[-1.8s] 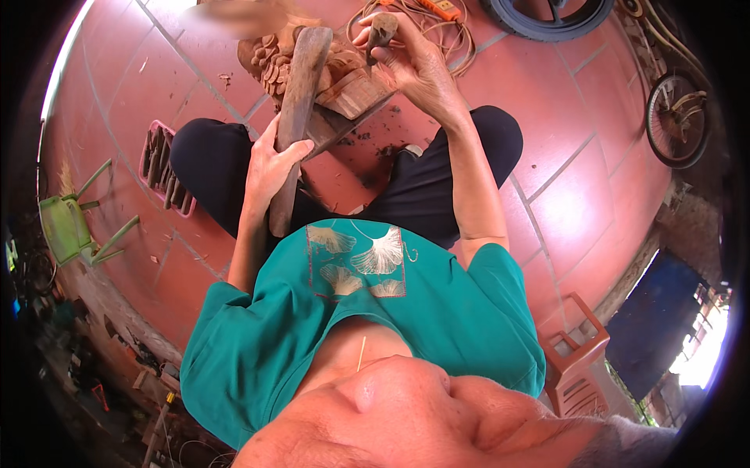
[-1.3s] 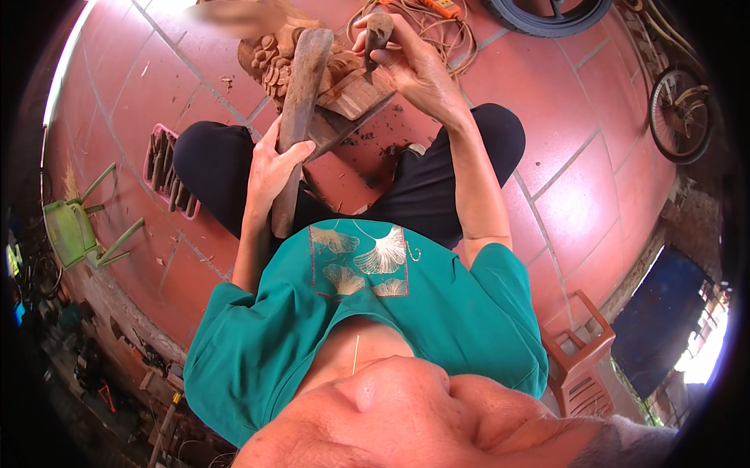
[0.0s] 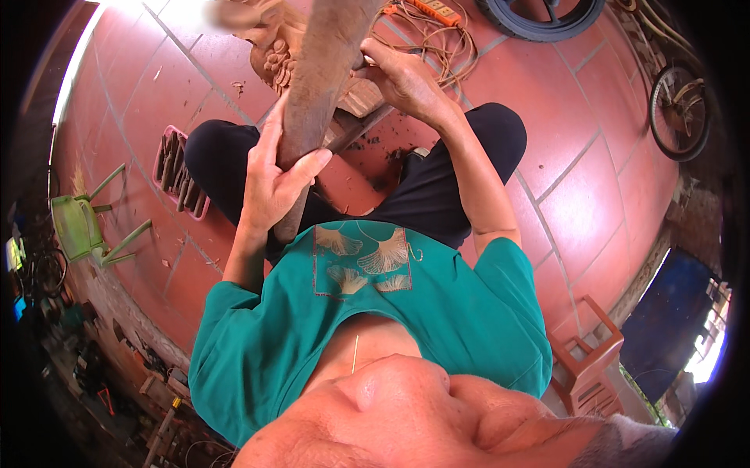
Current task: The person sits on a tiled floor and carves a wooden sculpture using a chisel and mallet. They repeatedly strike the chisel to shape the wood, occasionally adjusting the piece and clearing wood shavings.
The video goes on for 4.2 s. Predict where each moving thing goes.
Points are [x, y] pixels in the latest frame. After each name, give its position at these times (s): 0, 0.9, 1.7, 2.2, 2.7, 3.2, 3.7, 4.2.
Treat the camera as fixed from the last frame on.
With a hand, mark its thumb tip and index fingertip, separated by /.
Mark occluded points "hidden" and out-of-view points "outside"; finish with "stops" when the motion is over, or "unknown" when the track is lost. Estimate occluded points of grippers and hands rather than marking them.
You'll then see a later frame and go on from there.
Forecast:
long wooden mallet: [312, 99] [302, 95] [322, 78] [318, 87] [289, 77] [297, 74] [294, 77] [284, 68]
wood-handled chisel: [360, 61] [395, 44] [370, 55] [356, 74] [366, 46] [352, 54] [352, 55] [372, 42]
left hand: [320, 152]/[291, 92] [314, 155]/[311, 122] [330, 135]/[297, 63] [322, 139]/[295, 67] [311, 130]/[265, 65] [317, 127]/[273, 57] [308, 124]/[285, 81] [303, 122]/[277, 73]
right hand: [366, 74]/[347, 50] [393, 51]/[383, 33] [356, 67]/[353, 44] [365, 79]/[345, 64] [361, 64]/[355, 44] [351, 69]/[347, 45] [361, 66]/[345, 44] [364, 58]/[361, 40]

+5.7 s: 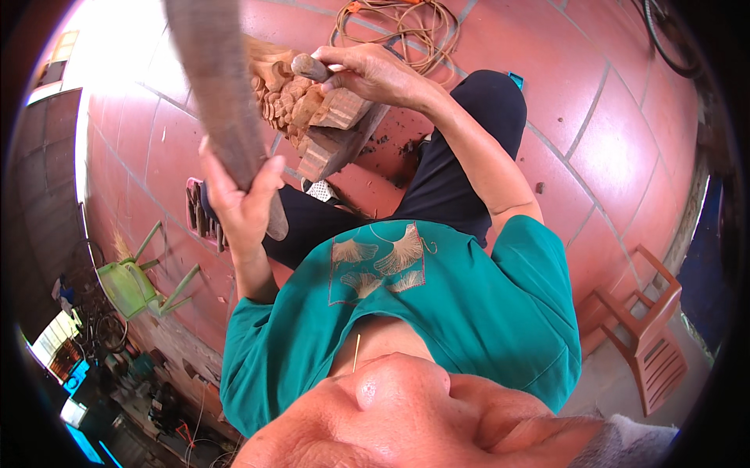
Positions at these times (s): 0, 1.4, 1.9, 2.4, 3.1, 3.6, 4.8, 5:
long wooden mallet: [231, 111] [262, 109] [271, 111] [269, 109] [269, 111] [281, 119] [282, 116] [262, 118]
wood-handled chisel: [318, 71] [327, 72] [345, 51] [344, 58] [327, 81] [329, 87] [326, 91] [331, 77]
left hand: [272, 155]/[233, 121] [297, 157]/[256, 114] [295, 157]/[261, 115] [295, 157]/[257, 113] [297, 160]/[256, 116] [302, 171]/[262, 129] [308, 163]/[275, 123] [298, 166]/[260, 125]
right hand: [323, 83]/[312, 63] [330, 82]/[320, 63] [342, 69]/[334, 49] [345, 72]/[334, 59] [345, 89]/[316, 73] [339, 94]/[320, 82] [348, 91]/[315, 80] [344, 82]/[323, 64]

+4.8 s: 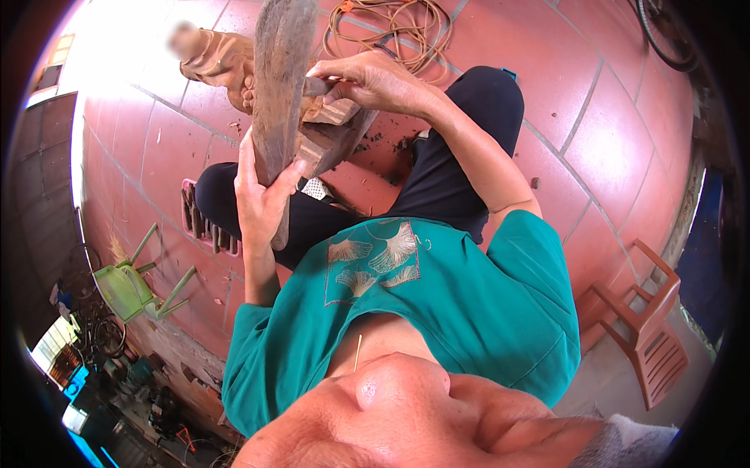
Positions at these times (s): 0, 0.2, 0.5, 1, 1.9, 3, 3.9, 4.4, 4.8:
long wooden mallet: [275, 111] [256, 113] [274, 114] [288, 107] [286, 101] [304, 115] [285, 98] stops
wood-handled chisel: [319, 87] [324, 73] [326, 74] [328, 76] [339, 56] hidden [340, 49] [336, 59] [355, 39]
left hand: [301, 158]/[269, 118] [291, 160]/[253, 120] [301, 160]/[259, 121] [306, 150]/[267, 112] [308, 145]/[270, 101] [316, 151]/[286, 107] [312, 142]/[275, 99] [306, 134]/[261, 88] [299, 136]/[271, 95]
right hand: [341, 87]/[308, 76] [337, 78]/[316, 60] [342, 78]/[313, 65] [341, 81]/[321, 69] [338, 69]/[333, 54] [347, 83]/[331, 69] [339, 65]/[333, 49] [333, 75]/[332, 61] [348, 58]/[343, 40]

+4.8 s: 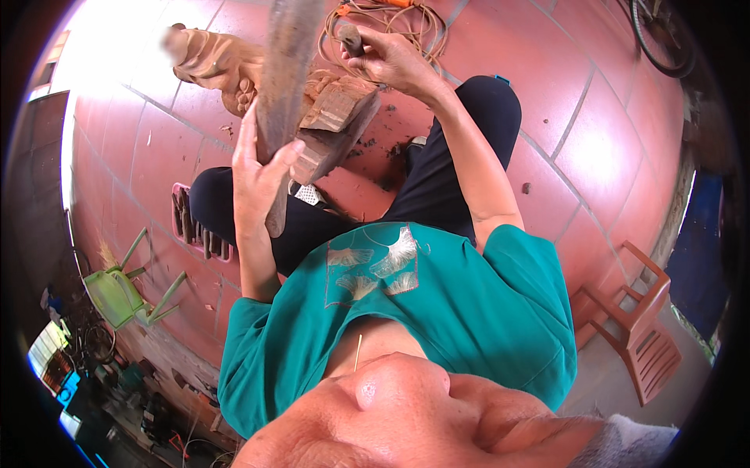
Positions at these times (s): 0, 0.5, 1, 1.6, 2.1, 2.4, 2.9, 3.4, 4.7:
long wooden mallet: [279, 99] [240, 90] [236, 107] [245, 97] [250, 91] [224, 80] [249, 87] [247, 84] [244, 75]
wood-handled chisel: [353, 44] [329, 45] [334, 42] [326, 52] [324, 52] [310, 58] [316, 60] [320, 61] [335, 48]
left hand: [297, 143]/[267, 101] [254, 97]/[260, 79] [252, 114]/[250, 97] [263, 118]/[256, 99] [272, 121]/[263, 107] [252, 108]/[233, 86] [260, 118]/[238, 84] [262, 112]/[244, 79] [263, 103]/[238, 71]
right hand: [345, 64]/[340, 46] [322, 63]/[317, 52] [328, 60]/[321, 48] [327, 69]/[310, 52] [323, 69]/[317, 57] [310, 80]/[297, 59] [316, 78]/[302, 57] [320, 79]/[310, 60] [334, 65]/[324, 55]

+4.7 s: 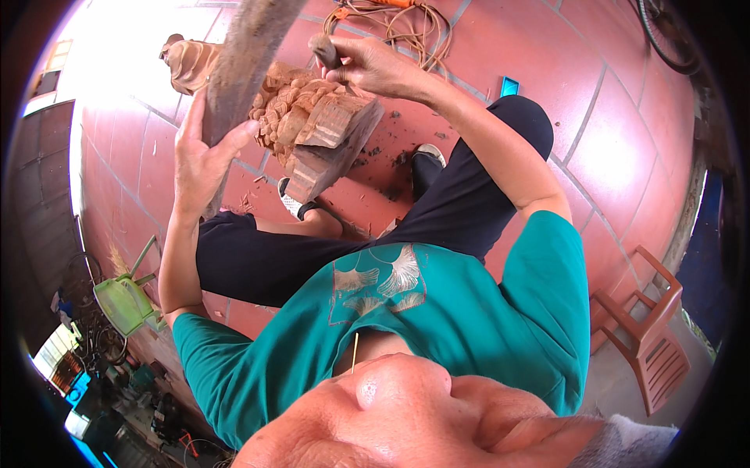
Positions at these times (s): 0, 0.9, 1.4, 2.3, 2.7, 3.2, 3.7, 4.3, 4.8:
long wooden mallet: [232, 94] [245, 93] [275, 101] [247, 104] [244, 100] [250, 94] [252, 96] [273, 101] [265, 104]
wood-handled chisel: [330, 57] [335, 57] [337, 76] [344, 59] [349, 39] [342, 52] [343, 56] [333, 80] [332, 70]
left hand: [252, 124]/[226, 89] [264, 127]/[238, 85] [283, 134]/[261, 96] [263, 133]/[240, 98] [259, 131]/[239, 94] [267, 123]/[232, 82] [268, 127]/[240, 88] [278, 135]/[255, 96] [277, 131]/[257, 98]
right hand: [330, 76]/[319, 65] [330, 75]/[317, 56] [332, 96]/[324, 74] [342, 75]/[340, 59] [340, 54]/[341, 40] [333, 73]/[338, 51] [336, 75]/[342, 55] [331, 96]/[326, 76] [331, 88]/[335, 66]

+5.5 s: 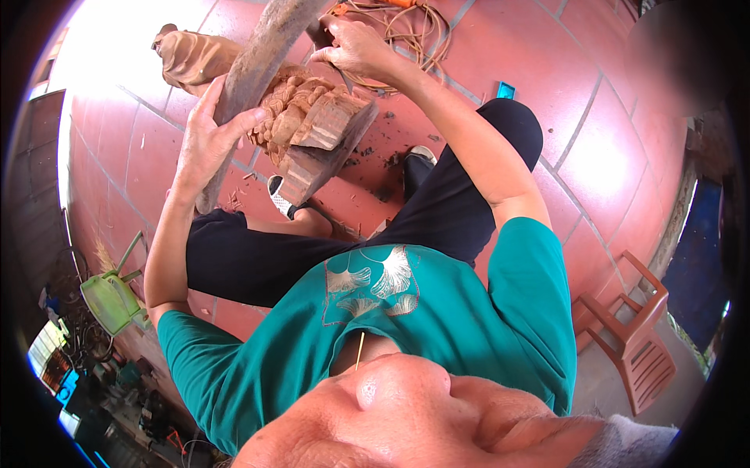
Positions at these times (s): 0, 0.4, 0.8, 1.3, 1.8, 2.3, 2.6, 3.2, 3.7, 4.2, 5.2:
long wooden mallet: [244, 88] [219, 80] [239, 96] [233, 94] [244, 100] [223, 94] [223, 98] [219, 106] [222, 105] stops
wood-handled chisel: [325, 44] [312, 50] [319, 56] [321, 55] [330, 54] [321, 51] [348, 57] [357, 76] [354, 79] [372, 66] [369, 75]
left hand: [261, 108]/[244, 78] [237, 72]/[235, 61] [258, 79]/[254, 58] [253, 74]/[249, 54] [267, 86]/[259, 60] [242, 81]/[230, 50] [242, 86]/[234, 55] [241, 95]/[229, 63] [243, 98]/[225, 66] [244, 100]/[226, 66] [249, 102]/[229, 69]
right hand: [308, 56]/[317, 31] [303, 64]/[309, 41] [306, 67]/[316, 47] [310, 67]/[318, 47] [325, 68]/[329, 47] [318, 64]/[317, 46] [341, 76]/[347, 62] [358, 91]/[377, 89] [354, 90]/[369, 82] [370, 83]/[379, 77] [376, 87]/[379, 81]

